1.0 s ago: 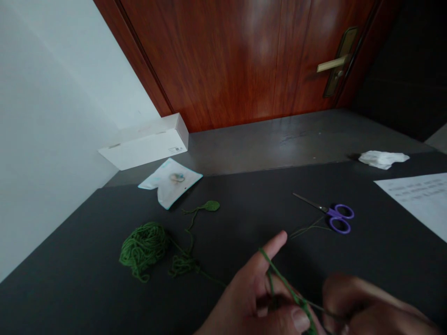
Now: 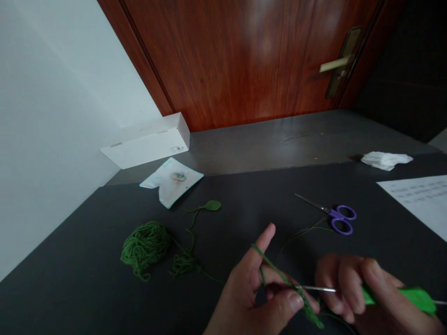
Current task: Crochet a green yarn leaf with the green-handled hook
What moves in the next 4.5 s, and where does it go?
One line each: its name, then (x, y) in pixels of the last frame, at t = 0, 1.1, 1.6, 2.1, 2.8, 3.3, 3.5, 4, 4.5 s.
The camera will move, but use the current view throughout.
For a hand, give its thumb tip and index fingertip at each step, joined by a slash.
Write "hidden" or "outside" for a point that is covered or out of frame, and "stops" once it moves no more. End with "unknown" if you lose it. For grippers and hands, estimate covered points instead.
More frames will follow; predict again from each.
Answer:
green-handled crochet hook: (381, 297) hidden hidden (397, 314) (368, 297) (382, 281) (401, 275) (390, 290) (390, 299)
green crochet leaf in progress: (309, 311) (314, 317) (314, 318) (318, 324) (311, 298) (328, 295) (340, 282) (325, 293) (325, 306)
left hand: (305, 296)/(272, 231) (313, 303)/(279, 234) (314, 304)/(279, 235) (322, 332)/(286, 244) (302, 289)/(270, 226) (267, 248)/(279, 241) (252, 241)/(267, 237) (250, 250)/(263, 215) (203, 222)/(222, 198)

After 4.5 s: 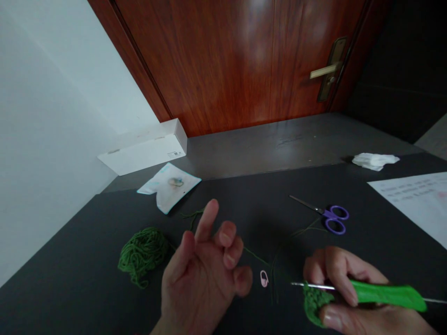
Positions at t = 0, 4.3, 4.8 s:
green crochet leaf in progress: (316, 303) hidden (283, 309)
left hand: (199, 226)/(216, 203) outside/(324, 327) outside/(300, 272)

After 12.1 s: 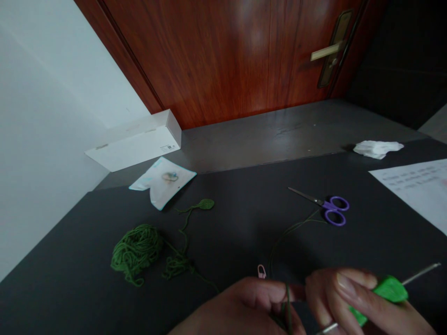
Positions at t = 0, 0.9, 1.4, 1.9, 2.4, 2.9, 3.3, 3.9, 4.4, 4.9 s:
green-handled crochet hook: (374, 301) (337, 275) (339, 276) (335, 278) hidden hidden hidden hidden hidden hidden
green crochet leaf in progress: hidden (274, 287) (277, 288) (264, 292) (218, 294) hidden hidden hidden hidden hidden
right hand: (338, 279)/outside (315, 249)/(320, 294) (321, 247)/(324, 295) (308, 240)/(309, 291) unknown

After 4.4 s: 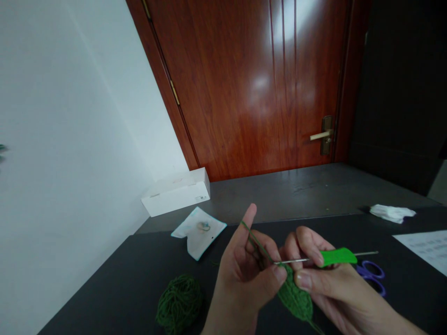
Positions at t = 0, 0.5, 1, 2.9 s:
green-handled crochet hook: (332, 258) (356, 259) (366, 255) (382, 296)
green crochet leaf in progress: (295, 295) (290, 292) (289, 298) (290, 287)
right hand: (301, 280)/(321, 272) (321, 248)/(325, 273) (324, 228)/(330, 271) (326, 269)/(325, 296)

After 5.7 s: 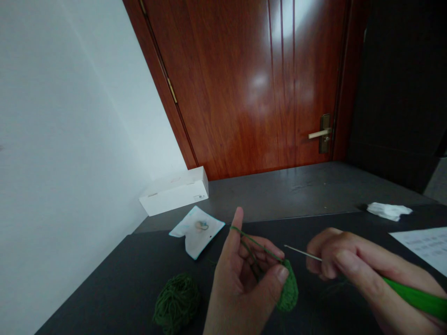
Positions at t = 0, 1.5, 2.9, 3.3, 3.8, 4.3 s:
green-handled crochet hook: (391, 287) (390, 291) (392, 313) (373, 265) (351, 285) hidden
left hand: (284, 264)/(242, 210) (280, 262)/(228, 209) (277, 259)/(226, 209) (283, 259)/(234, 208) (280, 257)/(234, 209) (259, 237)/(240, 206)
right hand: (332, 256)/(329, 291) (342, 252)/(340, 299) (338, 292)/(334, 317) (335, 239)/(333, 285) (298, 283)/(326, 289) unknown

